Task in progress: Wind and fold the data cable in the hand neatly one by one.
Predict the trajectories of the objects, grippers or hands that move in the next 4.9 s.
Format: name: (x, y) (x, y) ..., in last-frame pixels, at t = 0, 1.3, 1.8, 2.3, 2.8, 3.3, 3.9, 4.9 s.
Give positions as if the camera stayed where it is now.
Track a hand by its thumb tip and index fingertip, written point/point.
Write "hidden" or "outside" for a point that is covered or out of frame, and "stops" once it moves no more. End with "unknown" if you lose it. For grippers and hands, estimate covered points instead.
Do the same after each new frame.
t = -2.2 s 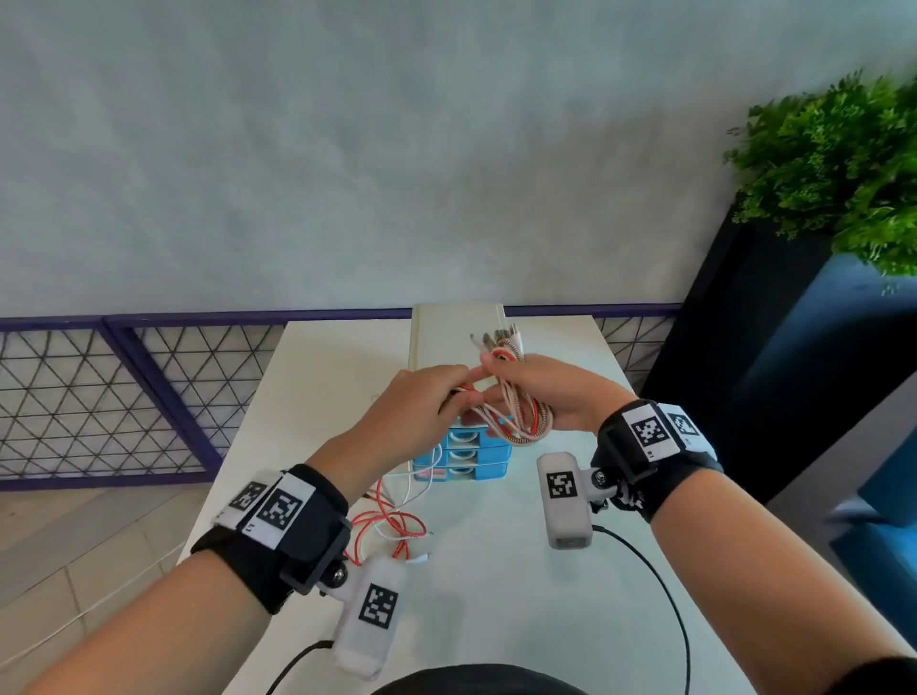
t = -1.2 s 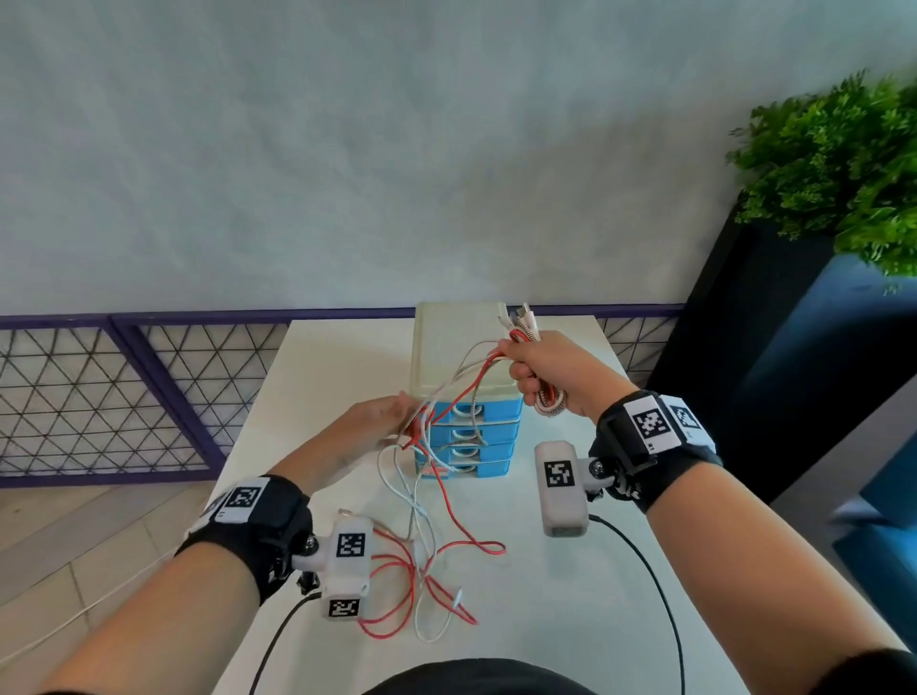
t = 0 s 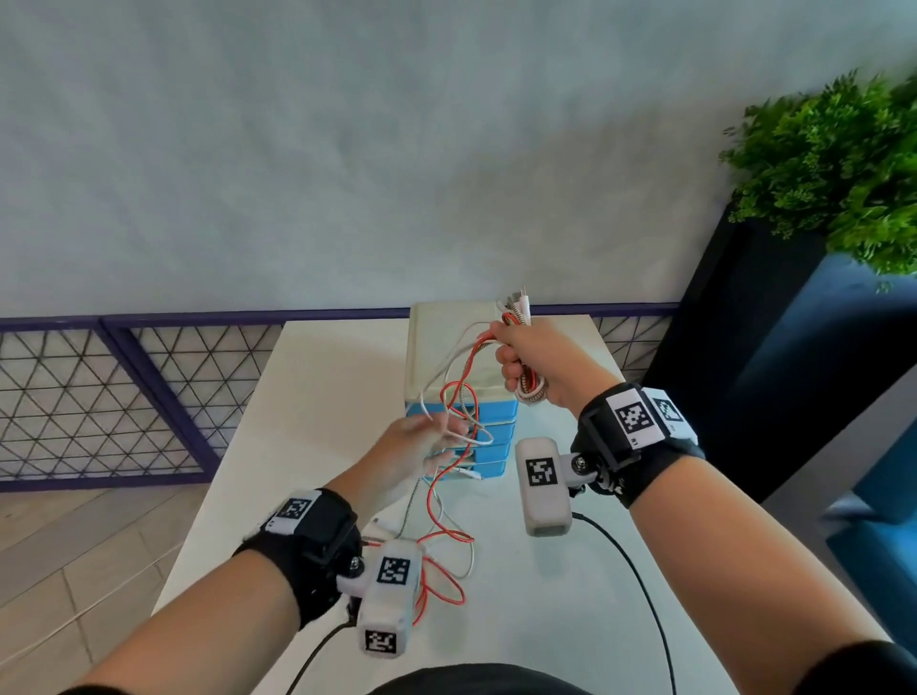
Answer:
bunch of red and white data cables: (513, 351) (505, 376) (518, 367) (500, 377) (513, 374) (528, 367) (533, 366) (519, 366)
left hand: (448, 412)/(463, 431) (441, 398)/(431, 428) (414, 455)/(420, 462) (436, 345)/(467, 377) (473, 384)/(481, 410) (438, 418)/(439, 414) (401, 431)/(406, 452) (441, 444)/(439, 451)
right hand: (490, 326)/(494, 338) (486, 363)/(493, 372) (494, 349)/(504, 357) (466, 371)/(482, 382) (487, 374)/(504, 388) (510, 357)/(513, 367) (514, 359)/(513, 370) (490, 342)/(483, 357)

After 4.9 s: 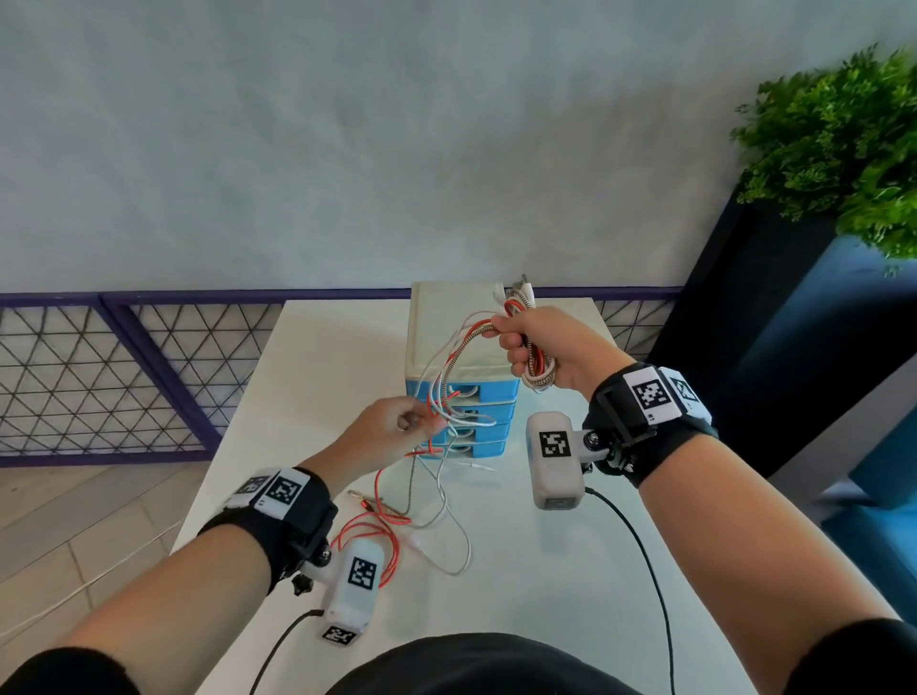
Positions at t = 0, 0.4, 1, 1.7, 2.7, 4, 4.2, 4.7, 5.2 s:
bunch of red and white data cables: (521, 344) (535, 327) (525, 331) (518, 342) (532, 345) (506, 354) (514, 354) (502, 366) (494, 356)
left hand: (441, 421)/(440, 428) (417, 483)/(402, 495) (433, 415)/(428, 430) (458, 418)/(449, 402) (430, 448)/(413, 464) (436, 335)/(436, 323) (464, 353)/(464, 397) (454, 349)/(457, 383) (477, 409)/(471, 411)
right hand: (493, 320)/(485, 335) (516, 302)/(508, 316) (508, 311)/(501, 325) (497, 319)/(487, 333) (519, 327)/(514, 338) (472, 345)/(475, 358) (470, 350)/(489, 366) (484, 307)/(476, 350) (446, 342)/(458, 362)

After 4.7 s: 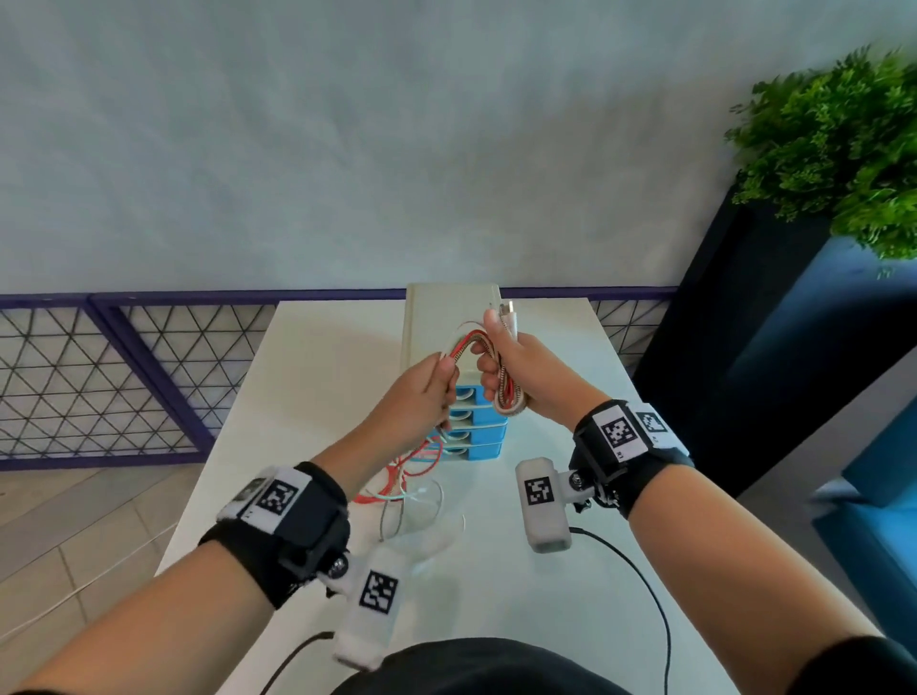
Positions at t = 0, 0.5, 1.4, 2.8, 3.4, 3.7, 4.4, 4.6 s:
bunch of red and white data cables: (499, 370) (490, 360) (513, 359) (541, 357) (511, 355) (518, 355) (556, 334) (538, 346)
left hand: (450, 353)/(453, 387) (473, 414)/(467, 415) (496, 426)/(505, 442) (345, 411)/(352, 416) (417, 421)/(431, 392) (432, 425)/(443, 425) (316, 454)/(312, 471) (359, 418)/(354, 418)
right hand: (479, 310)/(472, 354) (442, 346)/(454, 366) (504, 278)/(516, 310) (535, 282)/(545, 308) (496, 278)/(508, 305) (500, 282)/(514, 306) (554, 258)/(569, 279) (534, 262)/(547, 288)

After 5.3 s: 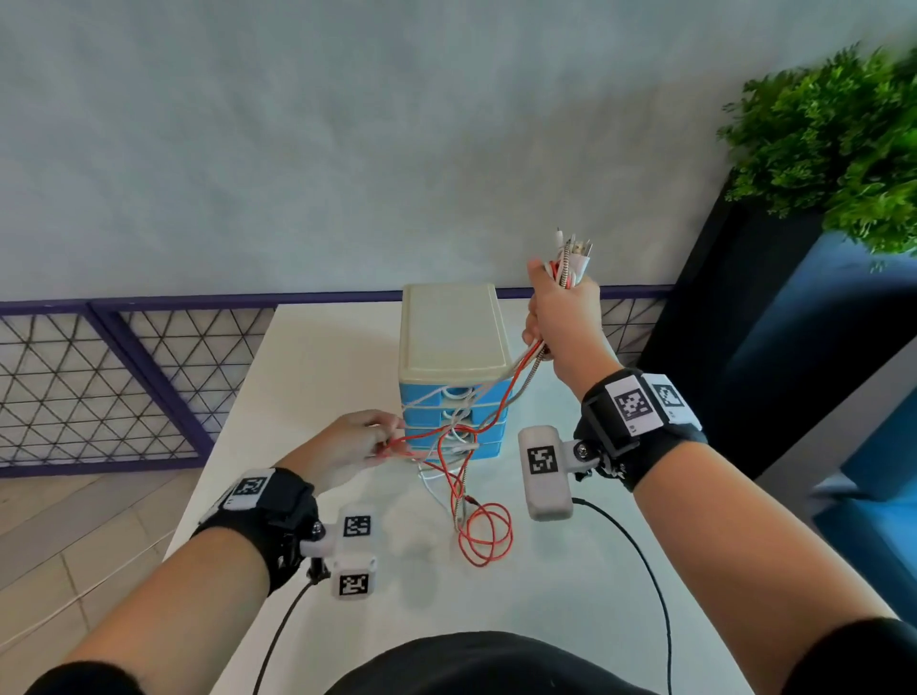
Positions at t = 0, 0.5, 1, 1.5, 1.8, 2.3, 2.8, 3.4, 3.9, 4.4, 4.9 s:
bunch of red and white data cables: (542, 344) (523, 356) (492, 329) (517, 341) (526, 344) (518, 363) (486, 397) (500, 394) (536, 364) (574, 336) (529, 350)
left hand: (396, 428)/(404, 429) (394, 428)/(410, 433) (474, 331)/(467, 404) (478, 385)/(451, 438) (462, 395)/(454, 428) (455, 376)/(451, 398) (475, 374)/(456, 357) (454, 409)/(439, 404) (396, 377)/(407, 398) (327, 422)/(340, 434) (450, 396)/(437, 403)
right hand: (531, 263)/(541, 288) (500, 289)/(515, 316) (470, 274)/(479, 308) (528, 267)/(527, 294) (544, 272)/(542, 298) (490, 313)/(495, 336) (461, 350)/(434, 387) (462, 395)/(466, 408) (503, 350)/(506, 367) (549, 310)/(554, 326) (493, 329)/(501, 342)

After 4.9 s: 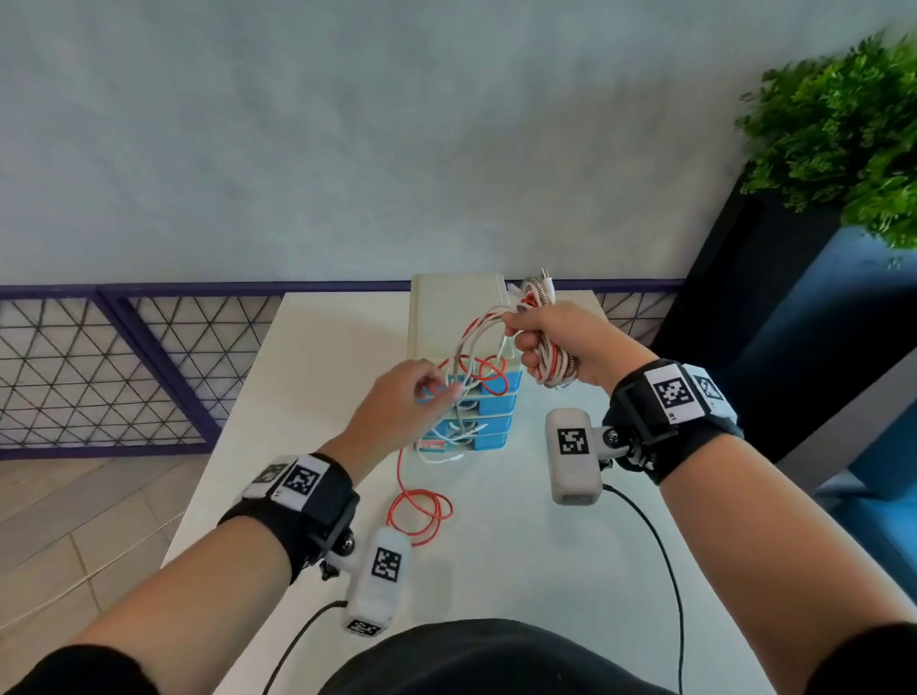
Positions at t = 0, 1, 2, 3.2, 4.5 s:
bunch of red and white data cables: (539, 341) (574, 323) (538, 349) (528, 350) (538, 360)
left hand: (459, 386)/(445, 393) (442, 446)/(418, 463) (469, 417)/(460, 421) (464, 412)/(458, 405) (467, 362)/(468, 370)
right hand: (503, 319)/(511, 333) (540, 295)/(543, 311) (505, 333)/(510, 346) (494, 333)/(499, 345) (522, 344)/(531, 359)

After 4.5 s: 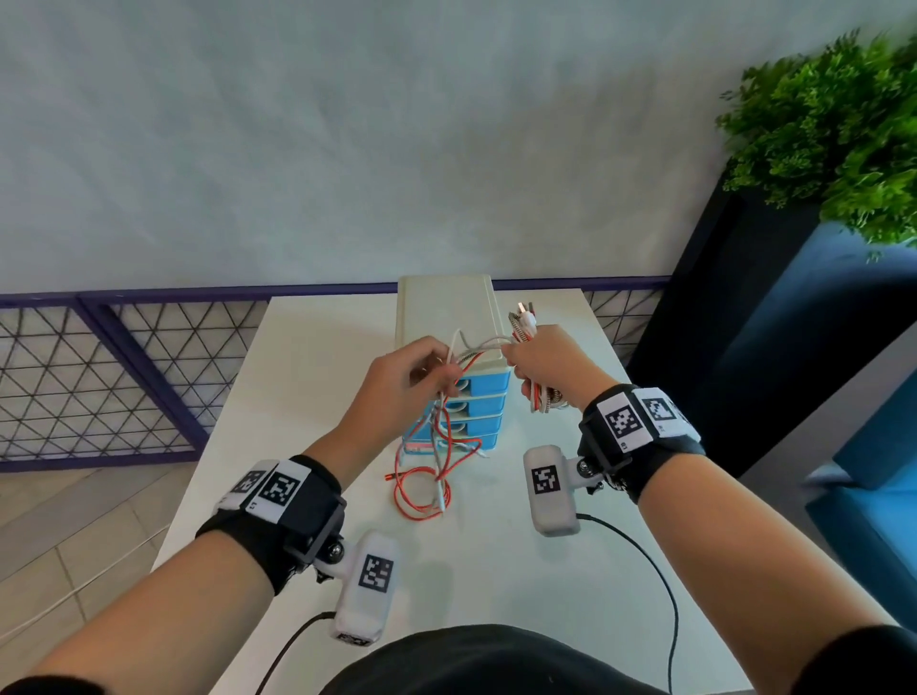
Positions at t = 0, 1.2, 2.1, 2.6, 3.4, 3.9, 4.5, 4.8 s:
bunch of red and white data cables: (524, 361) (504, 377) (496, 374) (498, 365) (519, 363) (522, 360) (494, 396) (496, 394)
left hand: (453, 365)/(454, 373) (435, 341)/(449, 340) (500, 366)/(498, 349) (503, 365)/(491, 375) (492, 427)/(465, 458) (433, 368)/(431, 407) (464, 348)/(452, 373) (468, 337)/(448, 378)
right hand: (509, 345)/(518, 360) (465, 367)/(477, 381) (475, 306)/(457, 363) (458, 335)/(467, 352) (501, 297)/(522, 317) (491, 322)/(506, 329) (456, 380)/(445, 389) (457, 392)/(458, 394)

